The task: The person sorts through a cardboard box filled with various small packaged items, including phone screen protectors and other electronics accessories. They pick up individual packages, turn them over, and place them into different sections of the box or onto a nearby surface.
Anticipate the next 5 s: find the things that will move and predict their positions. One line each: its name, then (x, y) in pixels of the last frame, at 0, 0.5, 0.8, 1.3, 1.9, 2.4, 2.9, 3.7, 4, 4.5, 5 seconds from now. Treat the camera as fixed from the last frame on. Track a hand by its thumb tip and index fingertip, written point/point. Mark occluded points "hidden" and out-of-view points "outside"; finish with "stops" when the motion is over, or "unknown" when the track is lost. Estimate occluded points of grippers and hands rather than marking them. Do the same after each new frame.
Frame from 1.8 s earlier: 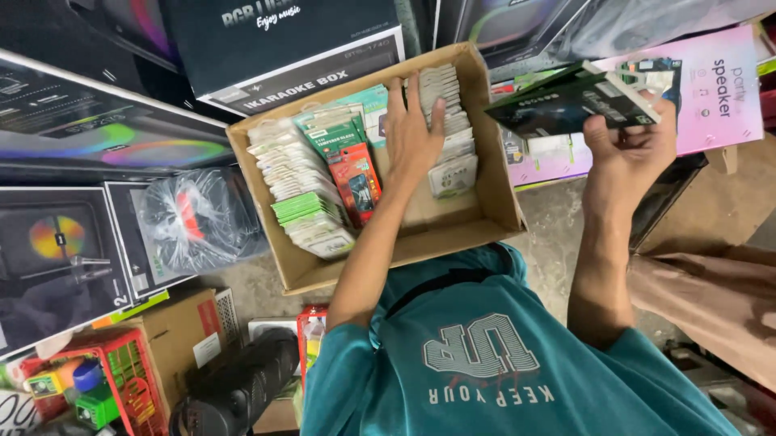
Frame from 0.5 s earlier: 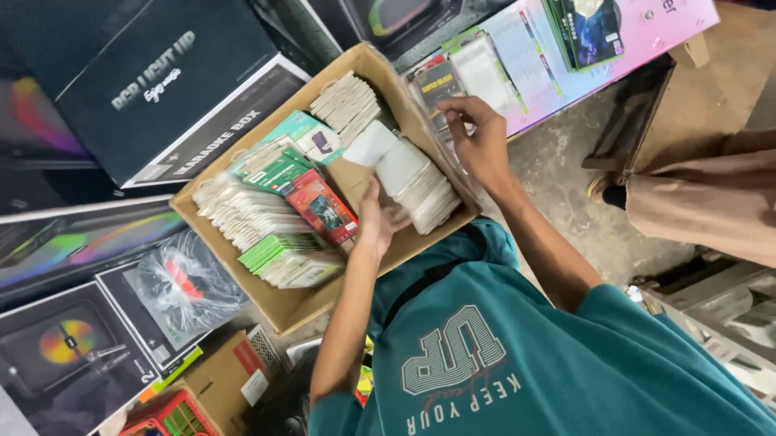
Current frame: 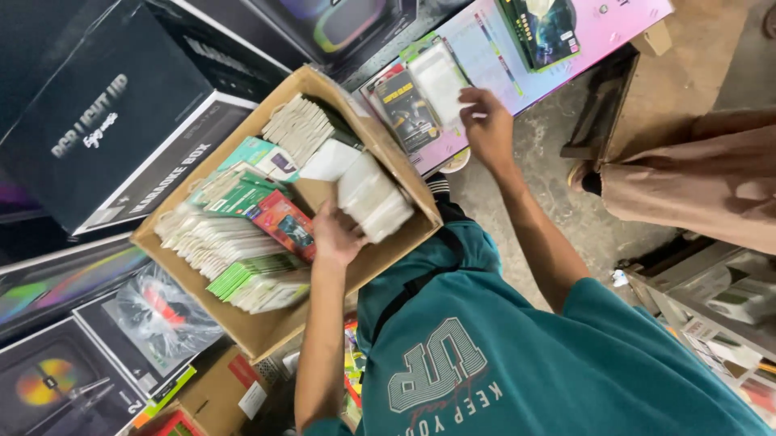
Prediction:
stack of black and blue glass protector packs: (542, 29) (543, 9) (540, 10) (542, 8) (538, 8) (541, 7) (361, 153) (215, 323) (193, 368) (190, 381) (225, 336)
red screen protector pack: (286, 225) (286, 225) (286, 225) (286, 225) (286, 225) (286, 225) (286, 225) (286, 225) (290, 212) (252, 177) (218, 194)
row of white-edged protector packs: (373, 197) (343, 151) stops
left hand: (328, 198)/(352, 196) (327, 195)/(333, 191) (330, 212)/(319, 210) (341, 205)/(328, 202) (353, 203)/(339, 194) (348, 213)/(331, 205) (362, 223)/(346, 171) (223, 344)/(248, 287) (216, 385)/(232, 317) (222, 388)/(217, 328) (249, 355)/(244, 314)
right hand: (464, 112)/(463, 93) (517, 50)/(583, 1) (521, 56)/(572, 15) (521, 52)/(574, 10) (519, 51)/(574, 7) (519, 57)/(578, 17) (392, 225)/(393, 132) (262, 256)/(249, 241) (291, 221)/(280, 210) (257, 185)/(261, 169) (252, 218)/(244, 206)

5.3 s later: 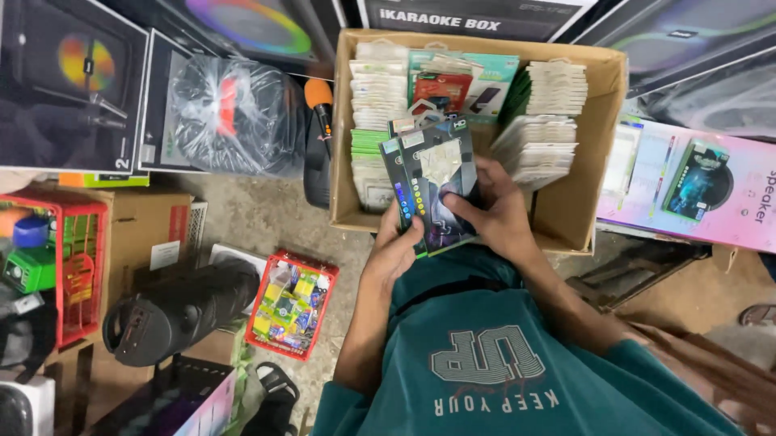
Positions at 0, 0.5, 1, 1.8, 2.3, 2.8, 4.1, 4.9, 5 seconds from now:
stack of black and blue glass protector packs: (434, 184) (447, 171) (436, 164) (459, 167) (443, 161) (439, 157) (538, 129) (509, 116) (497, 114)
black and blue glass protector packs with white label: hidden (555, 157) (531, 160) (517, 160) (528, 151) (551, 153) (676, 62) hidden hidden
left hand: (420, 218)/(417, 185) (443, 202)/(432, 169) (430, 195)/(434, 172) (436, 188)/(441, 165) (444, 186)/(432, 158) (444, 182)/(398, 141) (544, 110)/(538, 87) (514, 97)/(504, 73) (499, 93)/(490, 84)
right hand: (447, 200)/(460, 157) (556, 168)/(572, 141) (529, 173)/(553, 152) (504, 177)/(522, 154) (541, 161)/(546, 146) (565, 161)/(581, 136) (717, 75)/(740, 60) (635, 74)/(641, 36) (625, 82)/(633, 59)

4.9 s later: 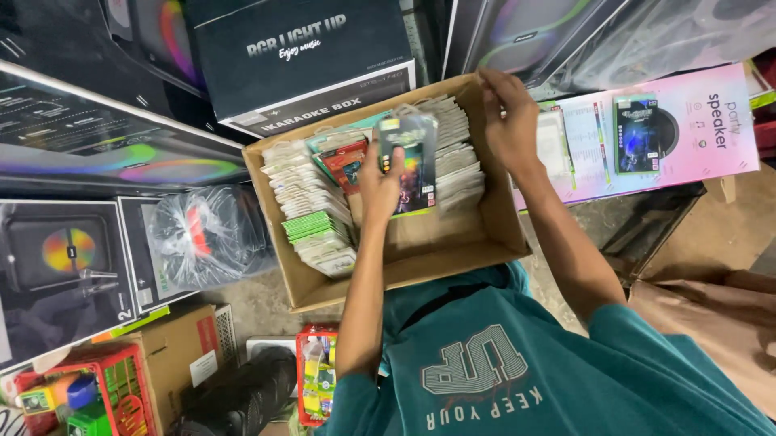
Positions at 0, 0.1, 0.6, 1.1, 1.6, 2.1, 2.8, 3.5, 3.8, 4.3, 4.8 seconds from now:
stack of black and blue glass protector packs: (407, 165) (396, 168) (380, 208) (327, 252) (331, 257) (335, 258) (340, 251) (382, 217) (397, 203) (433, 191) (434, 167)
black and blue glass protector packs: hidden hidden hidden (381, 212) (385, 223) (391, 225) (404, 209) (445, 189) (458, 175) (588, 90) (502, 66)
left hand: (402, 150)/(388, 132) (387, 152)/(381, 144) (348, 221)/(353, 199) (295, 261)/(299, 236) (299, 268)/(298, 244) (304, 268)/(304, 244) (331, 255)/(303, 233) (377, 220)/(349, 197) (391, 203)/(365, 177) (420, 167)/(419, 172) (431, 136)/(428, 134)
right hand: (492, 96)/(479, 68) (484, 107)/(481, 87) (395, 206)/(401, 167) (404, 220)/(406, 191) (407, 233)/(412, 203) (410, 233)/(416, 203) (439, 206)/(428, 183) (466, 194)/(468, 168) (484, 175)/(482, 148) (565, 120)/(629, 78) (513, 70)/(526, 55)

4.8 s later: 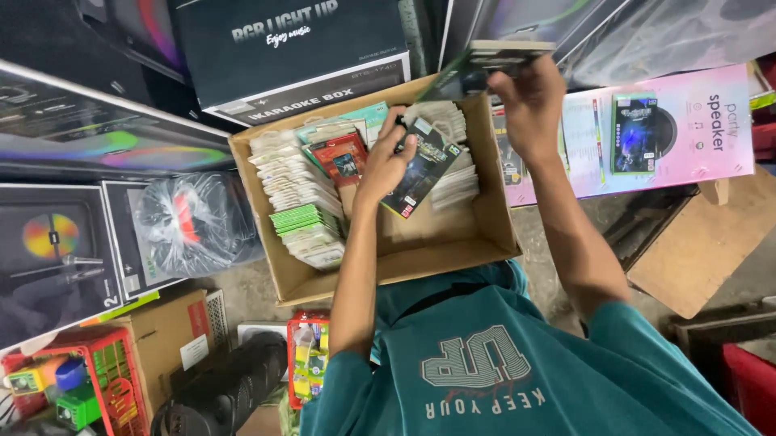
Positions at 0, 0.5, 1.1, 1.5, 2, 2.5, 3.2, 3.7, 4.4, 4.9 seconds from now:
stack of black and blue glass protector packs: (418, 167) (422, 166) (383, 169) (358, 192) (341, 221) (364, 231) (438, 100) hidden hidden hidden
row of white-edged protector packs: (457, 179) (457, 179) (457, 179) (457, 179) (457, 179) (457, 189) (456, 200) (458, 190) (470, 169) (473, 155)
left hand: (414, 136)/(412, 134) (416, 138)/(411, 140) (349, 159)/(358, 156) (348, 238)/(338, 208) (333, 272)/(321, 238) (346, 269)/(336, 242) (453, 249)/(432, 210) (475, 247)/(449, 189) (486, 234)/(446, 167) (489, 210)/(462, 147)
right hand: (494, 72)/(507, 57) (464, 97)/(465, 77) (416, 192)/(406, 164) (400, 216)/(388, 186) (391, 236)/(373, 214) (394, 236)/(386, 195) (468, 89)/(460, 81) (459, 126)/(453, 109) (553, 154)/(577, 137) (531, 171)/(577, 152)

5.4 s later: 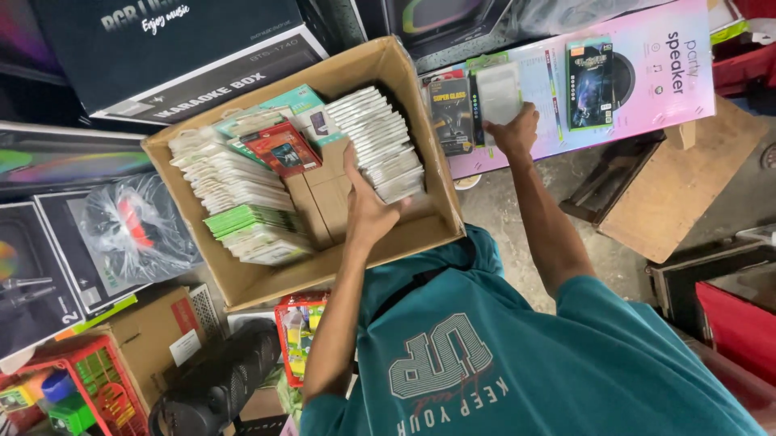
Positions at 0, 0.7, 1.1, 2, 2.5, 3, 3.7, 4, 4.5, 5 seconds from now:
row of white-edged protector packs: (378, 143) (389, 160) (392, 175) (387, 190) (401, 188) (405, 185) (400, 207) (391, 214) (289, 323) (289, 323)
translucent white protector sleeve: (498, 94) (502, 97) (513, 106) (521, 92) (531, 77) (525, 86) (509, 68) (479, 70) (294, 217) (252, 277)
bunch of green-topped protector packs: (481, 87) (482, 93) (493, 98) (502, 83) (508, 67) (503, 77) (482, 57) (447, 61) (273, 220) (236, 301)
left hand: (407, 196)/(345, 141) (421, 215)/(354, 157) (421, 239)/(357, 167) (342, 161)/(332, 108) (361, 145)/(369, 105) (370, 100)/(380, 98) (410, 131)/(400, 114) (375, 117)/(382, 127) (252, 250)/(273, 211) (251, 327)/(239, 288)
right hand: (482, 126)/(524, 105) (485, 124)/(527, 104) (502, 125)/(517, 111) (506, 110)/(519, 97) (520, 98)/(532, 79) (511, 104)/(523, 85) (491, 98)/(507, 64) (469, 106)/(487, 62) (308, 241)/(301, 199) (265, 299)/(257, 263)

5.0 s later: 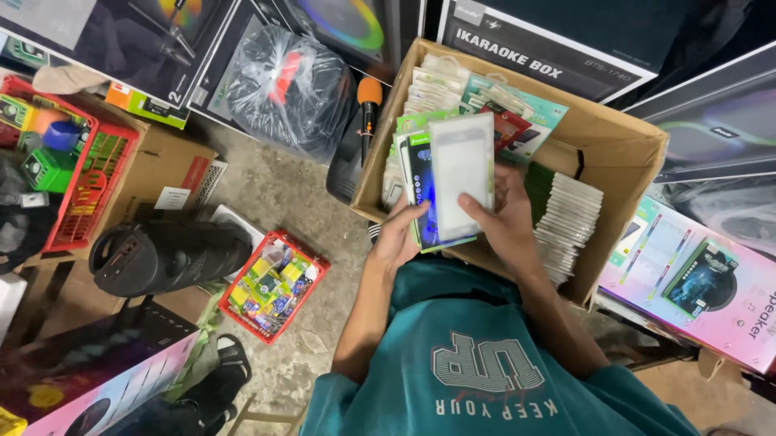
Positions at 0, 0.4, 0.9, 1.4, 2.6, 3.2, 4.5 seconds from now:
translucent white protector sleeve: (463, 174) (438, 183) (505, 161) (456, 166) (591, 192) (543, 265) (592, 248)
bunch of green-topped protector packs: (423, 179) (398, 183) (388, 179) (375, 182) (355, 167) (372, 164) (373, 159)
left hand: (423, 206)/(431, 173) (412, 201)/(410, 171) (384, 197)/(374, 167) (371, 199)/(362, 174) (353, 182)/(345, 163) (370, 182)/(365, 162) (372, 178)/(365, 156)
right hand: (462, 197)/(483, 169) (455, 193)/(459, 179) (503, 159)/(460, 165) (481, 164)/(461, 157) (608, 168)/(584, 171) (549, 226)/(551, 218) (606, 208)/(582, 205)

